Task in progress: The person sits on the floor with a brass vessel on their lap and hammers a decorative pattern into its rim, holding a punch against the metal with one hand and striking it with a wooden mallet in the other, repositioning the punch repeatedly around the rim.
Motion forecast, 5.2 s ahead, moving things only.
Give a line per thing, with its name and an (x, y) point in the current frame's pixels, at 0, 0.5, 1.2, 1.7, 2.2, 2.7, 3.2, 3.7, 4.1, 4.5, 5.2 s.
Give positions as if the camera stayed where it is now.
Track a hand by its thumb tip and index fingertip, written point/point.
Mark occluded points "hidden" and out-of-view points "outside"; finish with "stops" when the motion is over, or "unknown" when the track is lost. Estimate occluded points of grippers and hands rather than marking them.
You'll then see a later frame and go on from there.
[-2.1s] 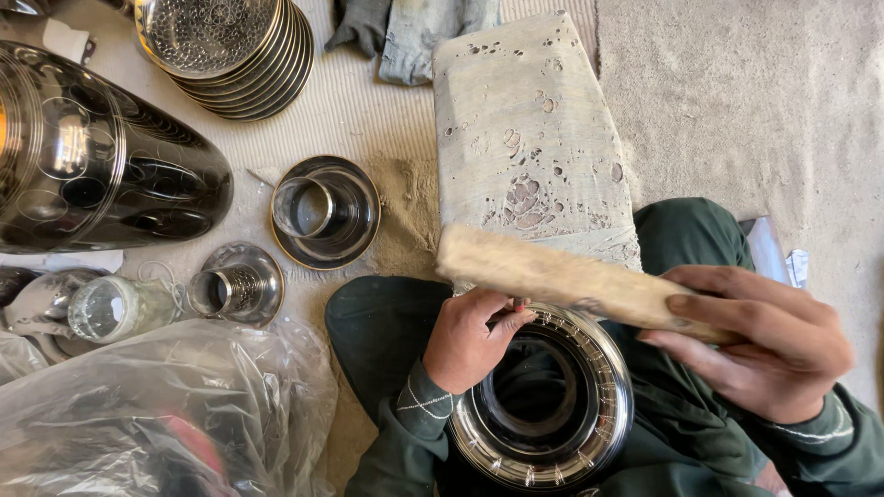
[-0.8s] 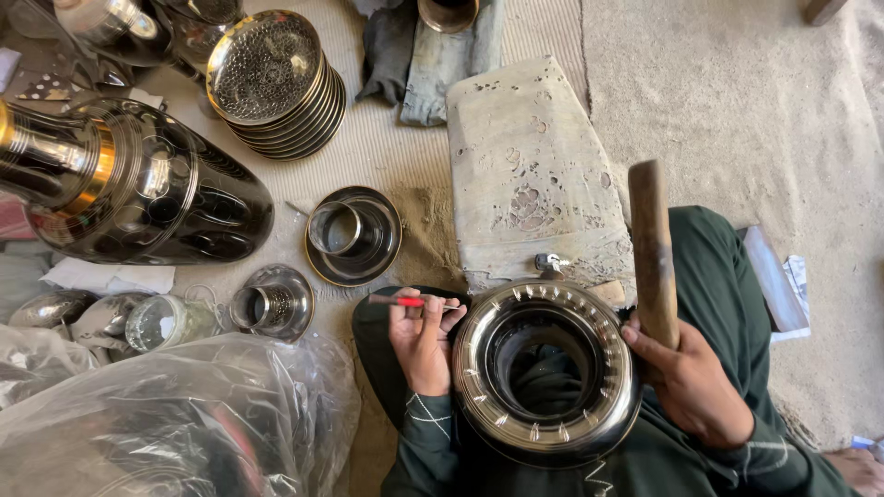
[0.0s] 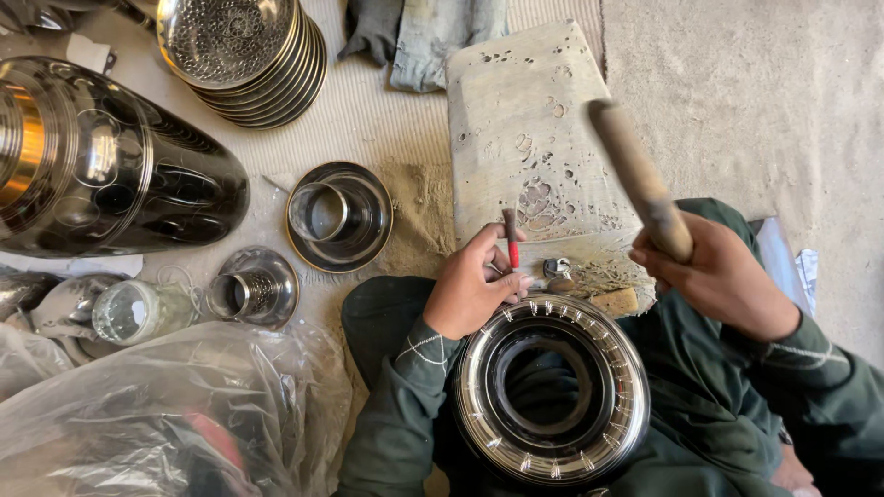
wooden mallet stick: (642, 182) (573, 210) (570, 198) (580, 235) (584, 227) (603, 258) (610, 248) (607, 219) (607, 225) (616, 218) (610, 241)
metal punch with red band: (512, 250) (514, 252) (516, 267) (517, 274) (519, 281) (523, 294) (510, 260) (526, 255) (522, 253) (528, 258) (527, 266)
left hand: (526, 278)/(523, 238) (526, 279)/(520, 251) (532, 286)/(516, 264) (531, 289)/(511, 276) (532, 297)/(518, 278) (535, 306)/(522, 296) (527, 283)/(518, 250) (537, 285)/(538, 244) (533, 284)/(533, 243) (536, 288)/(534, 253) (535, 290)/(531, 254)
right hand: (633, 258)/(637, 252) (615, 238)/(620, 228) (620, 235)/(618, 223) (651, 242)/(638, 233) (654, 250)/(647, 242) (652, 278)/(637, 247) (639, 280)/(640, 264) (641, 254)/(648, 247) (638, 263)/(645, 253) (643, 262)/(644, 248) (647, 263)/(649, 245)

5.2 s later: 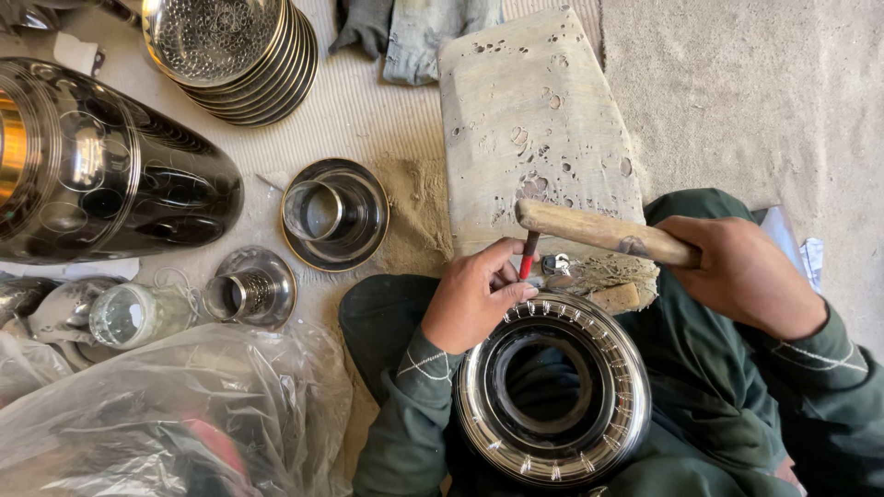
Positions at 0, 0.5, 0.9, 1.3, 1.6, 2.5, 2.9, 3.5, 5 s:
wooden mallet stick: (612, 235) (642, 194) (636, 214) (616, 246) (627, 239) (611, 268) (600, 219) (519, 181) (522, 163)
metal punch with red band: (526, 262) (522, 262) (524, 275) (521, 278) (520, 278) (521, 296) (491, 265) stops
left hand: (535, 287)/(530, 251) (532, 290)/(526, 257) (533, 296)/(524, 264) (532, 296)/(520, 268) (531, 298)/(523, 267) (533, 306)/(526, 286) (514, 282)/(491, 261) (511, 277)/(488, 260) (516, 281)/(495, 262)
right hand: (650, 257)/(652, 238) (657, 249)/(664, 236) (664, 260)/(665, 247) (671, 266)/(667, 247) (679, 269)/(674, 252) (678, 278)/(664, 252) (640, 274)/(643, 221) (575, 210)/(554, 179) (578, 191)/(570, 161)

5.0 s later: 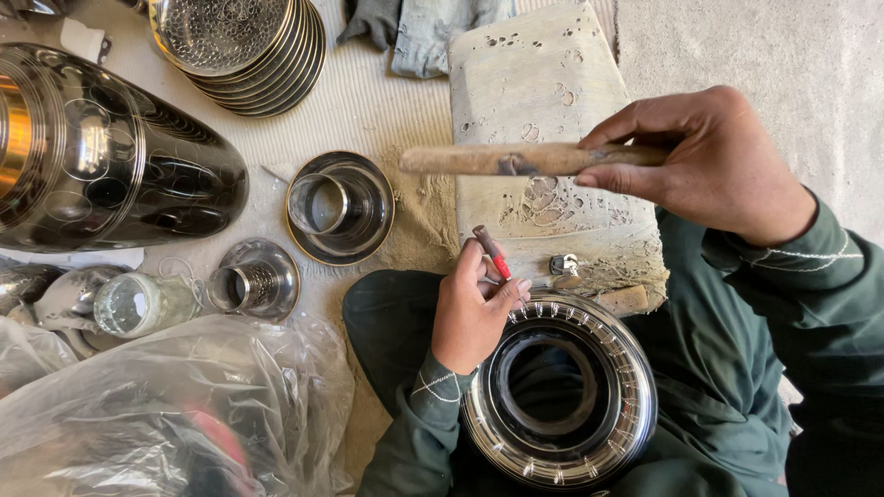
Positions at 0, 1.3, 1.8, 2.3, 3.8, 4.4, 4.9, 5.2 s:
wooden mallet stick: (536, 160) (557, 183) (578, 210) (574, 216) (585, 280) (607, 278) (629, 267) (622, 249)
metal punch with red band: (499, 262) (506, 267) (509, 269) (511, 276) (524, 299) (524, 296) (431, 312) (407, 361)
left hand: (524, 280)/(504, 261) (529, 284)/(511, 265) (530, 285)/(514, 268) (534, 292)/(518, 269) (539, 306)/(523, 297) (539, 310)/(526, 295) (461, 311)/(447, 302) (424, 350)/(424, 343)
right hand: (593, 190)/(586, 159) (614, 213)/(619, 181) (626, 242)/(631, 207) (634, 260)/(644, 230) (656, 322)/(677, 287) (658, 329)/(683, 300) (655, 326)/(679, 278) (615, 315)/(615, 300)

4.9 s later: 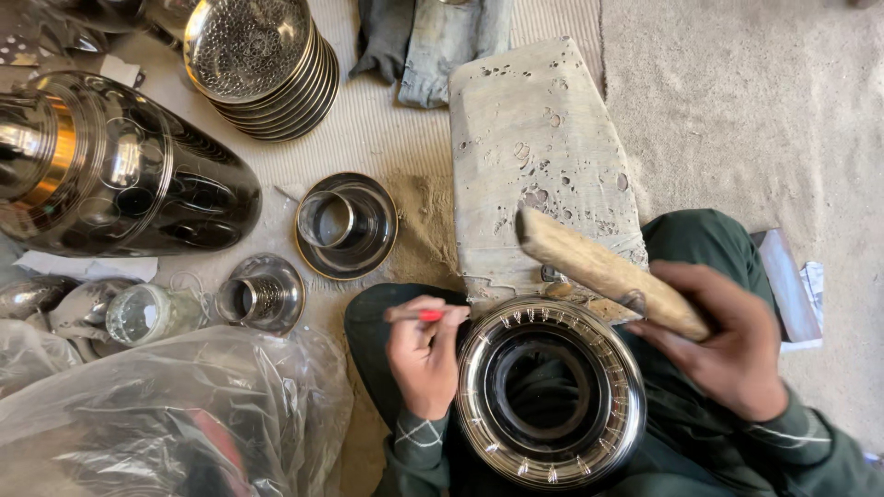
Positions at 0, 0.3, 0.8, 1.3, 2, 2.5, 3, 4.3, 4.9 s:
wooden mallet stick: (615, 273) (610, 260) (635, 287) (659, 324) (681, 298) (712, 249) (718, 249) (706, 274) (699, 297)
metal punch with red band: (428, 316) (405, 368) (395, 346) (441, 299) (554, 268) (578, 256) (582, 260) (580, 268) (578, 280)
round dark brass vessel with patterned rim: (548, 393) (543, 393) (525, 397) (564, 392) (572, 396) stops
left hand: (457, 315)/(443, 307) (422, 357)/(422, 352) (407, 336)/(406, 327) (459, 291)/(450, 280) (577, 290)/(567, 254) (585, 287)/(590, 247) (591, 287)/(589, 256) (589, 291)/(580, 264) (590, 301)/(579, 278)
right hand: (641, 329)/(661, 283) (606, 323)/(605, 309) (601, 357)/(604, 349) (633, 385)/(641, 376) (690, 368)/(704, 326) (754, 313)/(761, 276) (767, 309)/(783, 272) (755, 324)/(776, 288) (742, 356)/(768, 322)

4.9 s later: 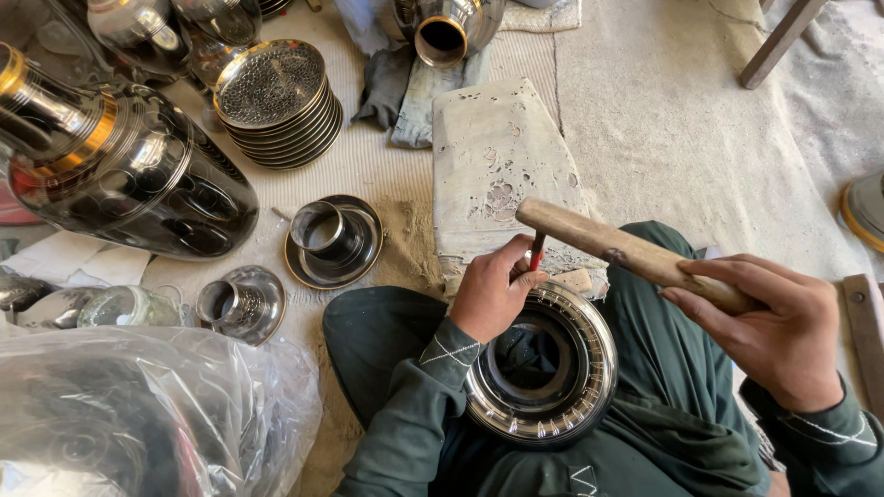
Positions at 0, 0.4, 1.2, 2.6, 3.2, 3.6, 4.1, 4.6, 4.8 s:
wooden mallet stick: (633, 254) (623, 274) (634, 308) (650, 254) (646, 266) (649, 268) (655, 263) (673, 261) (669, 263)
metal punch with red band: (536, 257) (534, 268) (547, 287) (552, 246) (554, 252) (549, 252) stops
left hand: (547, 275)/(537, 255) (548, 281)/(536, 264) (549, 301)/(549, 279) (551, 273)/(563, 238) (549, 273)/(563, 241) (545, 277)/(550, 243) (547, 277)/(550, 240) (550, 284)/(551, 251) (546, 281)/(545, 249)
right hand: (673, 301)/(688, 268) (664, 322)/(681, 292) (651, 356)/(683, 331) (683, 298)/(694, 275) (686, 307)/(697, 286) (696, 307)/(709, 286) (691, 308)/(705, 286) (696, 316)/(715, 297) (700, 315)/(718, 301)

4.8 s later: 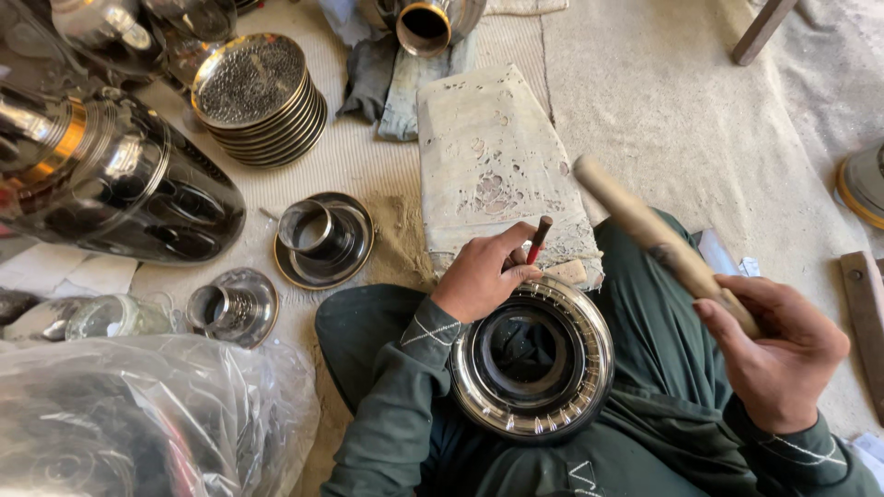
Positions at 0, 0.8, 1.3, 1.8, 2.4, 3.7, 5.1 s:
wooden mallet stick: (664, 248) (636, 281) (650, 277) (638, 287) (628, 225) (573, 196) (578, 207)
metal punch with red band: (536, 247) (530, 263) (532, 262) (532, 273) (505, 250) (509, 249) (512, 253)
left hand: (540, 272)/(538, 240) (538, 281)/(537, 243) (538, 283)/(538, 246) (539, 290)/(536, 264) (525, 265)/(507, 248) (531, 262)/(513, 247) (532, 266)/(517, 253)
right hand: (697, 301)/(716, 285) (673, 330)/(696, 305) (679, 332)/(709, 311) (663, 338)/(693, 312) (677, 274)/(682, 250) (615, 208)/(616, 185) (621, 215)/(630, 190)

